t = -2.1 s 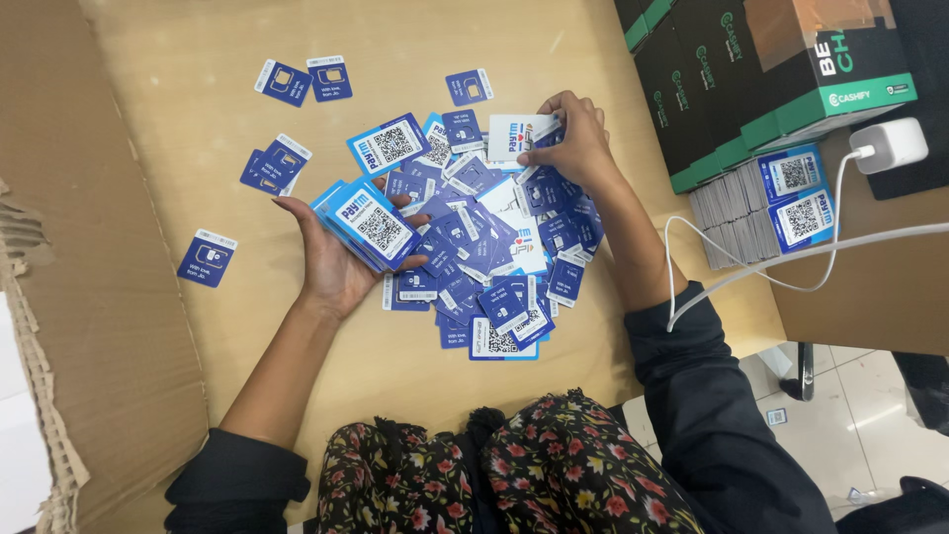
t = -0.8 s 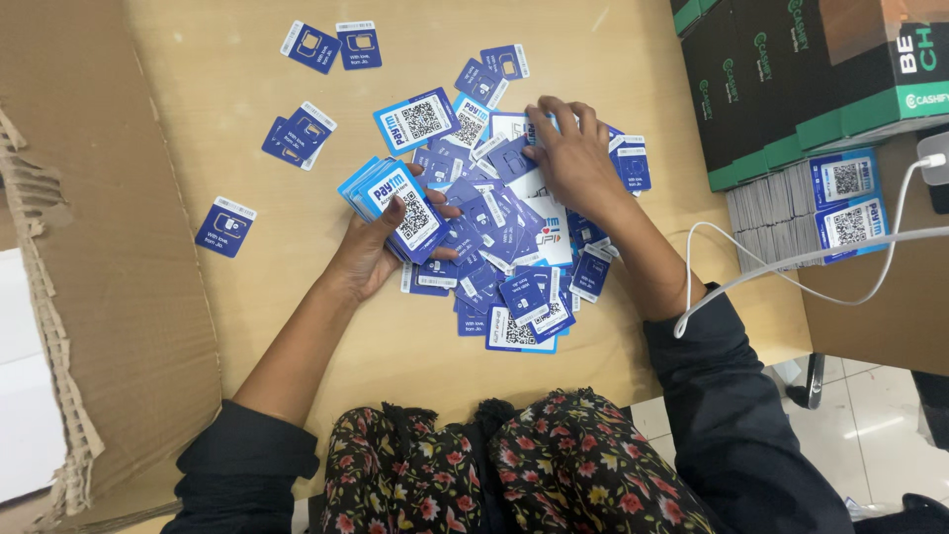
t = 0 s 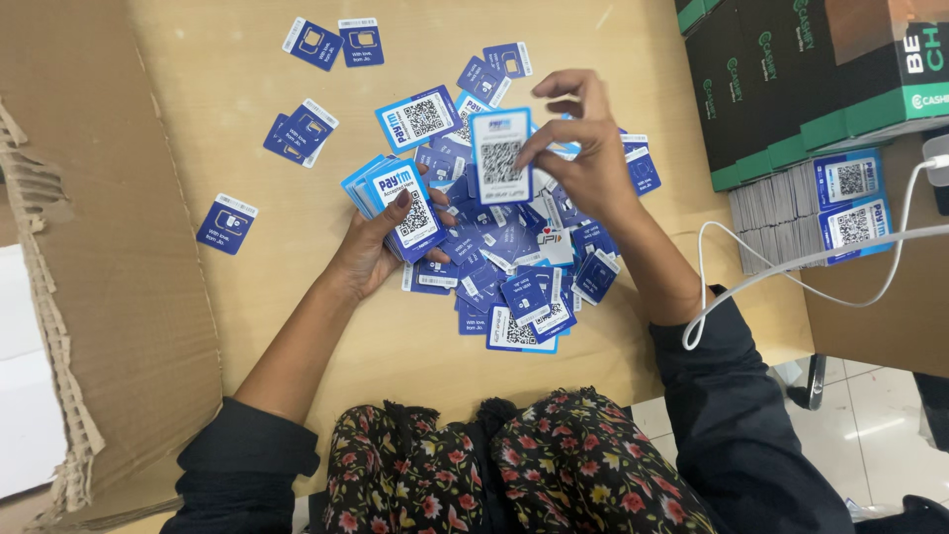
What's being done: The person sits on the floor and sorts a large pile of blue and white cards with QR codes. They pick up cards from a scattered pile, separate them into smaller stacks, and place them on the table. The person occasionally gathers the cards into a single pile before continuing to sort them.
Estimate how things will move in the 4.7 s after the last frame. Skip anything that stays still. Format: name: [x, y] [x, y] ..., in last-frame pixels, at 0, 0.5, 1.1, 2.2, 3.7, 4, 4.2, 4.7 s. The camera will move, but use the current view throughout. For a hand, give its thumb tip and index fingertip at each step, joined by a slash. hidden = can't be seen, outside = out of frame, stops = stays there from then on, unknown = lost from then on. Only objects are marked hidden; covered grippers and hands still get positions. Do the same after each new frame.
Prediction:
stack of Paytm QR cards: [397, 206] [406, 209] [427, 248] [433, 276] hidden hidden outside outside
blue and white Paytm QR card: [501, 154] [419, 217] hidden hidden hidden hidden hidden hidden
left hand: [405, 194]/[424, 169] [433, 222]/[434, 174] [470, 286]/[468, 223] [380, 212]/[452, 208] [390, 189]/[430, 219] stops
right hand: [519, 164]/[520, 160] [456, 227]/[434, 195] [442, 266]/[419, 211] [450, 299]/[425, 226] unknown

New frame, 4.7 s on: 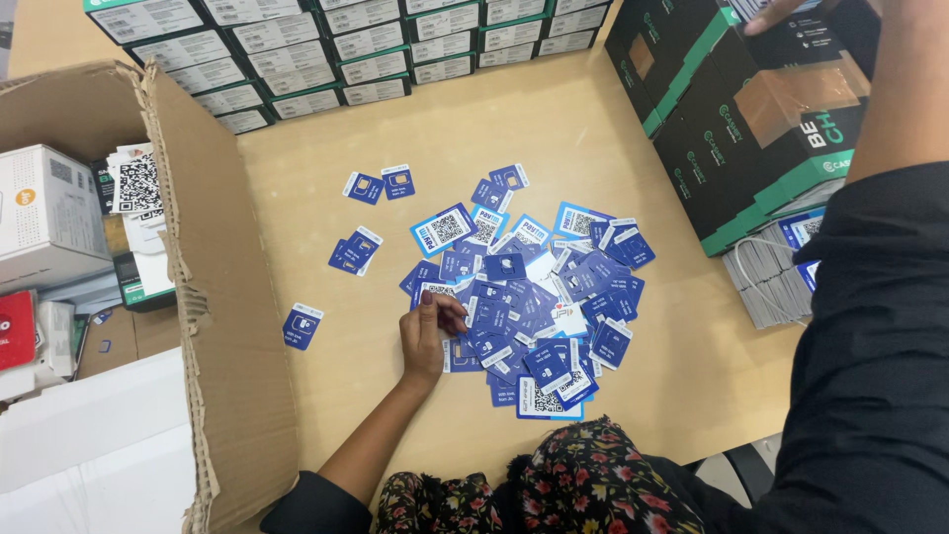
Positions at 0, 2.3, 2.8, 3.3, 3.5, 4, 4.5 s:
blue and white Paytm QR card: [526, 234] [526, 234] [526, 234] [526, 234] [526, 234] [525, 251] [515, 187]
blue and white Paytm QR card: [443, 228] [443, 228] [443, 228] [443, 228] [443, 228] [443, 228] [427, 207]
left hand: [422, 295]/[461, 316] [436, 291]/[462, 317] [439, 290]/[464, 315] [456, 302]/[462, 314] [503, 334]/[471, 288] [515, 351]/[478, 283] [486, 233]/[465, 208]

